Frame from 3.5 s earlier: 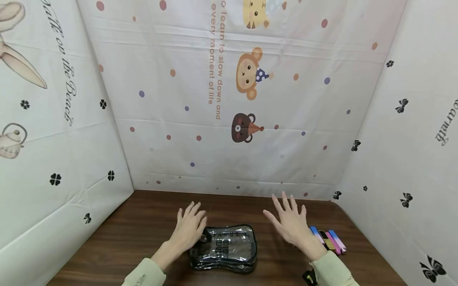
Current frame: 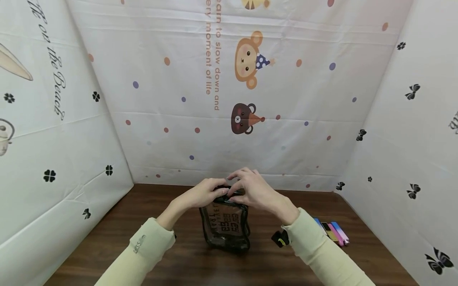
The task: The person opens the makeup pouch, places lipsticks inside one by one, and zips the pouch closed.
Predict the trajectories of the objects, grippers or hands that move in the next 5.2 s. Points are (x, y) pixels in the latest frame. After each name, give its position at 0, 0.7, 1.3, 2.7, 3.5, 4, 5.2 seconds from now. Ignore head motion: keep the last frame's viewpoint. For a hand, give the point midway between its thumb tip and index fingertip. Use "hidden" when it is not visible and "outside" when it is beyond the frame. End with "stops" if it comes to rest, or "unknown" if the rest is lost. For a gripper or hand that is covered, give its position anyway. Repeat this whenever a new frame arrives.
right hand: (229, 202) (236, 203) (241, 204) (258, 196) (255, 203) (250, 202) (249, 201)

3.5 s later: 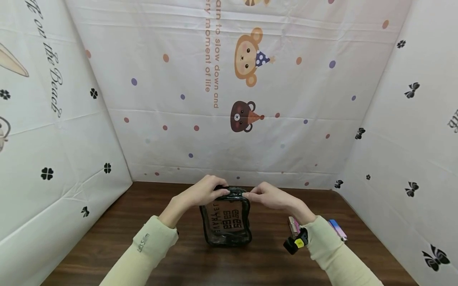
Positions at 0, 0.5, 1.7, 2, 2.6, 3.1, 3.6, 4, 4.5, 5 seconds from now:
clear makeup pouch with black trim: (226, 218) (226, 218) (224, 216) (228, 218) (235, 217) (234, 217) stops
left hand: (231, 195) (230, 195) (229, 188) (231, 191) (219, 201) (213, 207) (211, 208) (212, 208) (210, 208) (207, 209)
right hand: (254, 202) (250, 200) (248, 199) (241, 196) (236, 203) (234, 207) (237, 208) (239, 209) (245, 211) (251, 211)

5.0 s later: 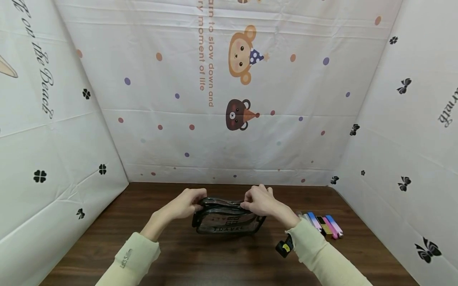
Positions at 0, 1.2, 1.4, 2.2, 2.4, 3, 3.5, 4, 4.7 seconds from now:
left hand: (203, 208) (196, 210) (194, 210) (191, 212) (191, 212) (193, 207) (204, 205) stops
right hand: (247, 209) (260, 206) (262, 206) (263, 214) (263, 219) (262, 220) (265, 221) (287, 220) (291, 226)

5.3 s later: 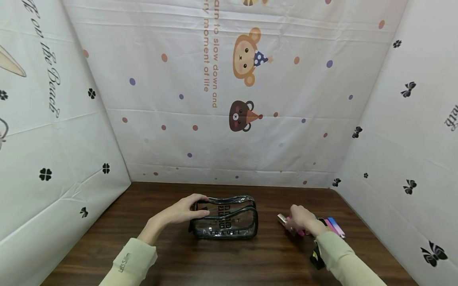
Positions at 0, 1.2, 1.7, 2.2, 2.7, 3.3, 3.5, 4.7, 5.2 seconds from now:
pale lip gloss with silver cap: (286, 222) (272, 205) (263, 198) (253, 196) (244, 195) (233, 199) (230, 201) (229, 228) (229, 228)
right hand: (293, 229) (276, 211) (268, 205) (256, 203) (246, 201) (235, 204) (232, 207) (233, 203) (270, 206)

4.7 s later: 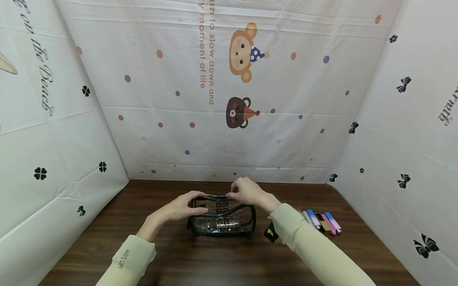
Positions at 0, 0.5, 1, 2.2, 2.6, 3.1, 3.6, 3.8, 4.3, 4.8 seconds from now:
bright pink lipstick tube: (289, 221) (289, 221) (290, 223) (288, 216) (286, 211) (281, 206) (276, 200) (274, 199) (268, 195) (261, 192)
right hand: (230, 200) (268, 202) (290, 226) (292, 221) (289, 216) (285, 211) (279, 205) (277, 203) (271, 200) (264, 198)

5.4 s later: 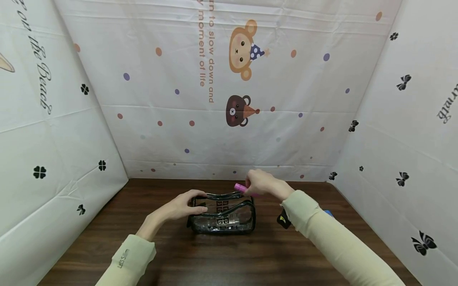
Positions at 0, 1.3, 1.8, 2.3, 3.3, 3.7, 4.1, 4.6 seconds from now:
bright pink lipstick tube: (245, 190) (226, 204) (234, 227) stops
brownish lip gloss tube: (302, 218) (302, 218) (302, 218) (302, 218) (299, 215) (297, 214) (295, 211) (288, 205)
right hand: (248, 196) (227, 209) (238, 195) (285, 203) (303, 218) (302, 217) (300, 215) (295, 209)

